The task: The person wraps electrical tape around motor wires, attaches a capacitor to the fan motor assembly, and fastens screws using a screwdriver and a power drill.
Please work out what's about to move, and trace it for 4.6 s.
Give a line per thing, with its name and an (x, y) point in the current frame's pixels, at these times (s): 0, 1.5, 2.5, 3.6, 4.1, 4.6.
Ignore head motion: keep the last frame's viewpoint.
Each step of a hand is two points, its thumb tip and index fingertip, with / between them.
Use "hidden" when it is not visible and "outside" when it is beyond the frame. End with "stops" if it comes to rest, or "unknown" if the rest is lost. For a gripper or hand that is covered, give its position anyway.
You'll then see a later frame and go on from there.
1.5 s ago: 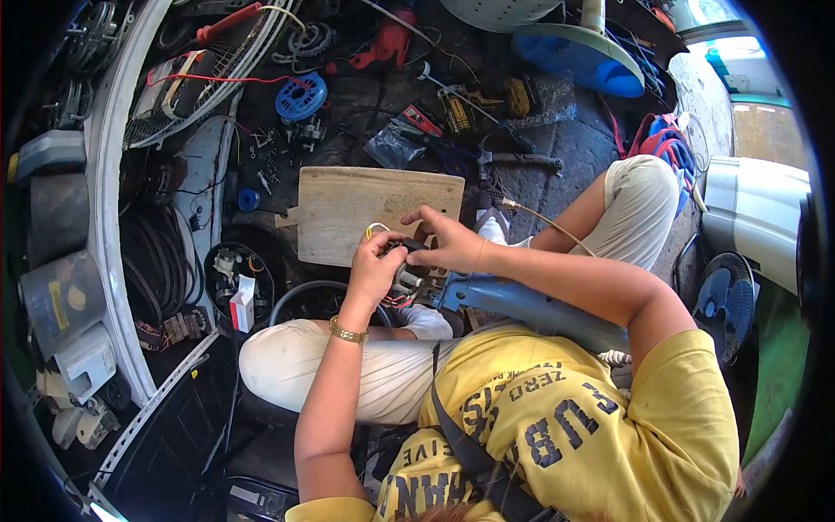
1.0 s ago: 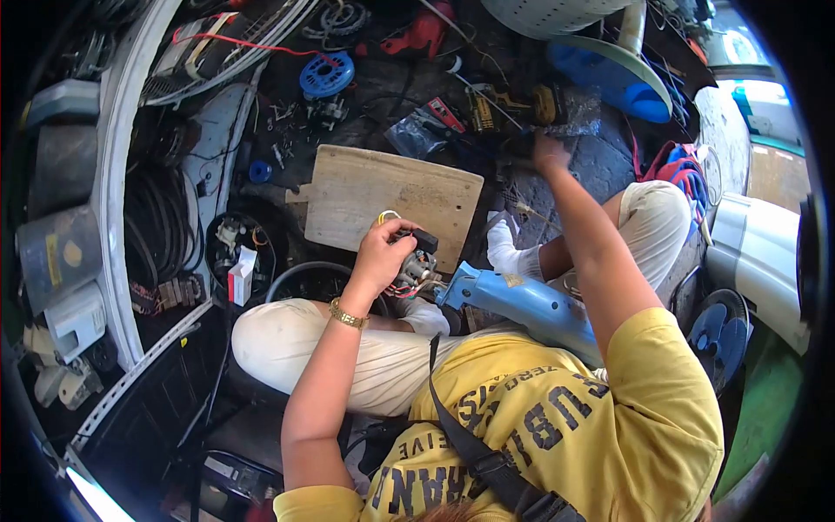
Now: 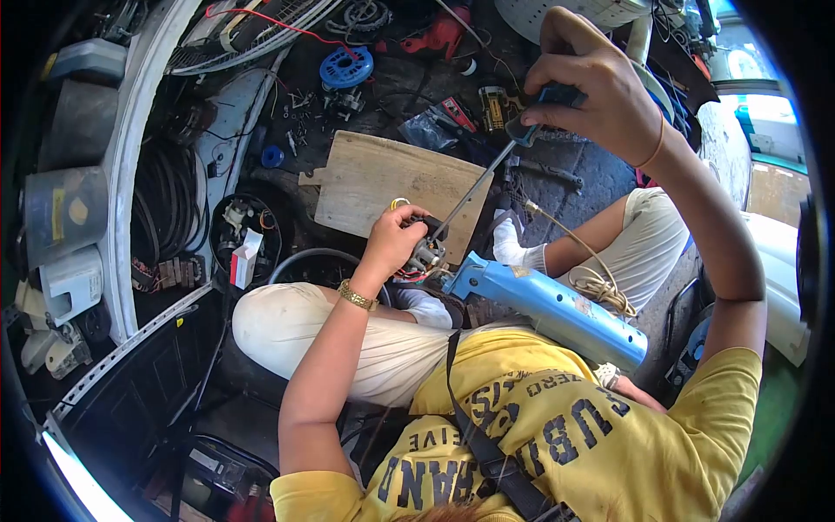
long screwdriver with blue and black handle: (515, 140) (514, 143) (444, 115) (465, 129) (472, 213) (453, 216)
right hand: (535, 119)/(542, 86) (539, 113)/(543, 84) (418, 39)/(423, 27) (421, 35)/(472, 46) (428, 215)/(411, 135) (367, 249)/(335, 179)

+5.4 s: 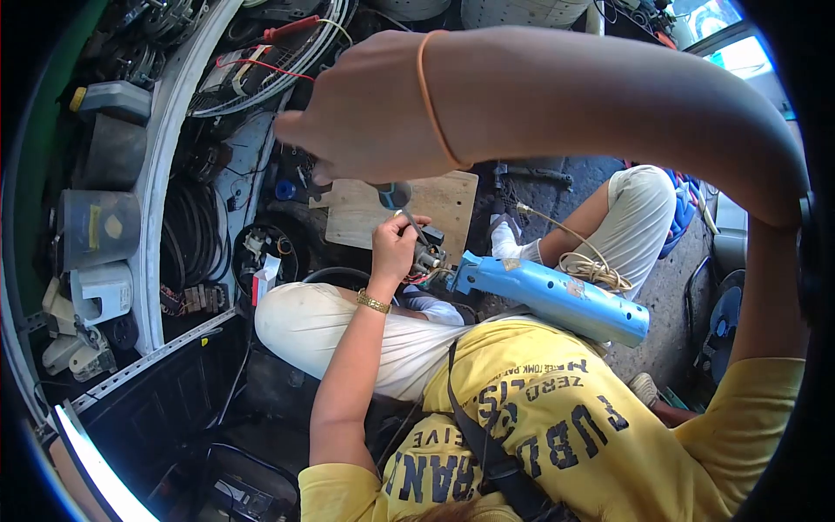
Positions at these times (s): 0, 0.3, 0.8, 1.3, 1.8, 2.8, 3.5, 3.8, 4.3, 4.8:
fan motor assembly with blue stand column: (517, 282) (518, 281) (514, 279) (512, 279) (500, 276) (496, 273) (495, 272) (497, 274) (500, 274) (505, 277)
long screwdriver with blue and black handle: (395, 197) (406, 204) (392, 209) (447, 55) (428, 138) stops
yellow and black cordless drill: (477, 113) (477, 113) (477, 113) (477, 113) (493, 123) (508, 169) (479, 178) (474, 176) stops
right hand: (358, 162)/(333, 131) (355, 160)/(335, 132) (324, 193)/(322, 162) outside/(473, 3) (491, 130)/(480, 100) (500, 192)/(479, 182) (469, 202)/(442, 192) (459, 205)/(439, 191) (454, 203)/(435, 190) (461, 209)/(447, 199)

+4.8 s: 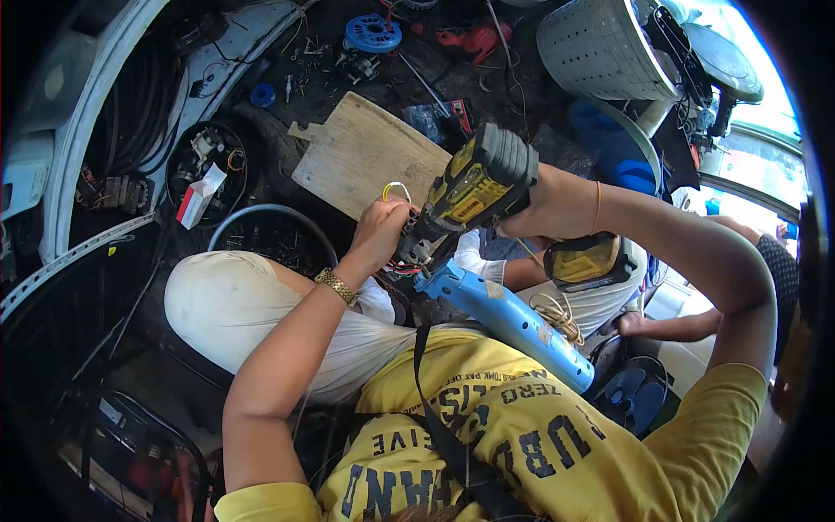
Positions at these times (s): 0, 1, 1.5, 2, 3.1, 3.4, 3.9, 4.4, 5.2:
small black capacitor: hidden (423, 234) (419, 219) (417, 217) hidden hidden hidden (418, 219) (416, 220)
yellow and black cordless drill: (502, 193) (583, 149) (548, 178) (569, 193) (502, 182) (484, 184) (484, 190) (520, 167) (513, 155)
left hand: (407, 209)/(416, 218) (409, 226)/(413, 221) (384, 205)/(382, 194) (344, 222)/(351, 208) (348, 228)/(367, 207) (357, 235)/(364, 208) (359, 234)/(364, 205) (356, 230)/(368, 208) (352, 232)/(369, 213)
right hand: (504, 234)/(487, 211) (575, 165)/(583, 121) (542, 194)/(545, 158) (568, 230)/(545, 195) (497, 223)/(471, 186) (482, 222)/(454, 186) (477, 220)/(445, 177) (515, 209)/(499, 186) (519, 168)/(537, 144)

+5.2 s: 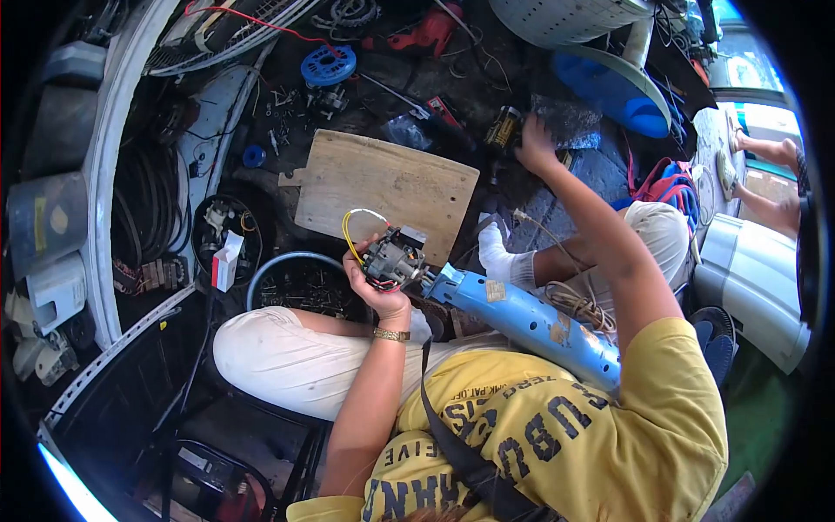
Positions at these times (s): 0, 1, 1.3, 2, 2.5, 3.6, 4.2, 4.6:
fan motor assembly with blue stand column: (492, 300) (489, 300) (491, 300) (487, 299) (477, 300) (455, 289) (474, 299) (478, 302)
long screwdriver with blue and black handle: (428, 114) (428, 114) (447, 85) (462, 144) (371, 230) (231, 174) (258, 244) (298, 268)
right hand: (519, 146)/(528, 115) (430, 249)/(415, 221) (484, 105)/(481, 87) (701, 116)/outside (571, 187)/(483, 44) (408, 122)/(316, 92) (417, 93)/(339, 138) (400, 120)/(335, 127)

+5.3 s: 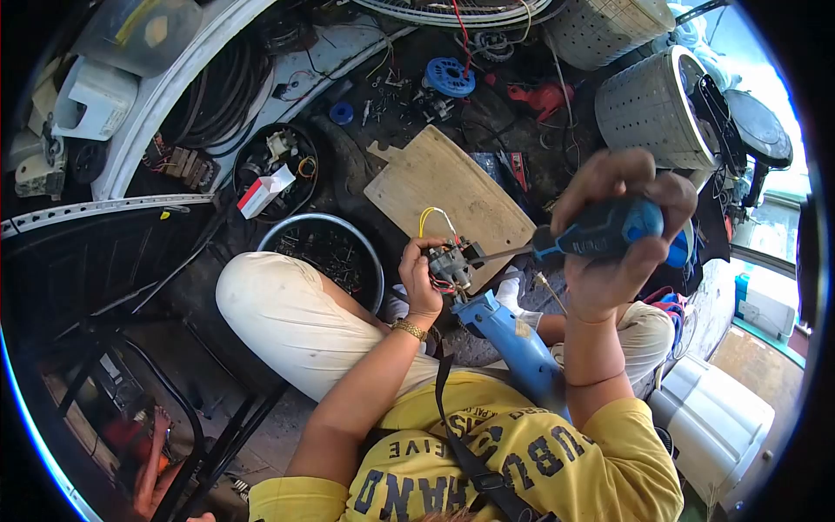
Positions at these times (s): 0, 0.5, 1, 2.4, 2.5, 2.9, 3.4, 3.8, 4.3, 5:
fan motor assembly with blue stand column: (508, 333) (507, 334) (504, 332) (514, 337) (512, 335) (510, 335) (513, 337) (511, 330) (502, 314) (489, 302)
small black capacitor: (474, 254) (473, 255) (474, 255) (475, 254) (479, 253) (473, 251) (486, 249) (497, 248) (491, 214) (495, 225)
long screwdriver with blue and black handle: (539, 245) (541, 225) (532, 240) (528, 188) (564, 194) (530, 143) stops
right hand: (711, 262)/(643, 172) (697, 193)/(629, 152) (671, 185)/(616, 178) (533, 191)/(536, 185) (521, 205)/(520, 196) (482, 265)/(479, 254) (480, 271)/(479, 255) (497, 263)/(494, 254) (408, 114)/(405, 109) (370, 101)/(371, 99)

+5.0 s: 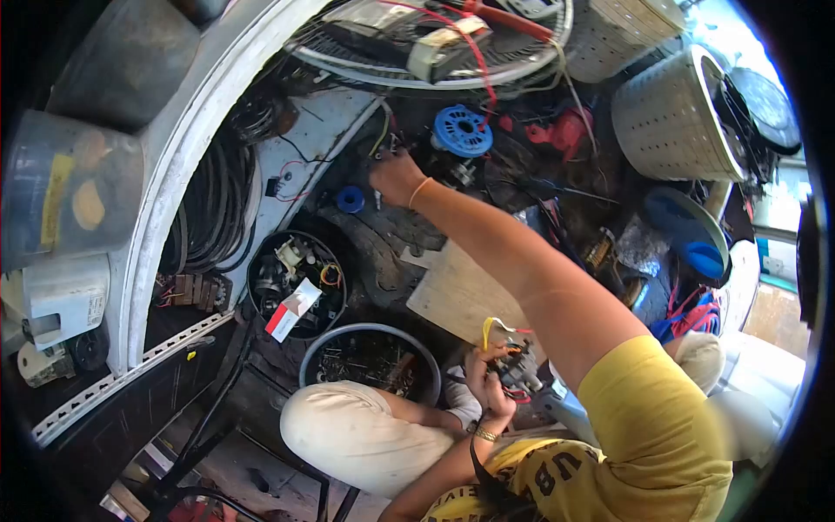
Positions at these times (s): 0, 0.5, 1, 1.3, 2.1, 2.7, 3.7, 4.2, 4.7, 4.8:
fan motor assembly with blue stand column: (558, 406) (574, 406) (544, 389) (552, 393) (556, 403) (571, 411) (579, 418) stops
small black capacitor: (552, 318) (555, 322) (543, 309) (555, 319) (546, 316) (554, 319) (540, 335) (542, 351) stops
left hand: (496, 371)/(502, 351) (488, 358)/(497, 342) (469, 340)/(479, 328) (488, 351)/(494, 338) (469, 355)/(483, 346) (485, 358)/(491, 343) (500, 364)/(507, 348) (536, 355)/(534, 338) (531, 355)/(527, 342) (532, 354)/(527, 342)
right hand: (381, 183)/(382, 180) (630, 352)/(628, 354) (658, 435)/(660, 434) (674, 442)/(673, 440) (616, 403)/(618, 404) (570, 340)/(575, 344) (546, 341)/(552, 334) (540, 363)/(551, 356) (580, 354)/(577, 343) (585, 355)/(578, 346)

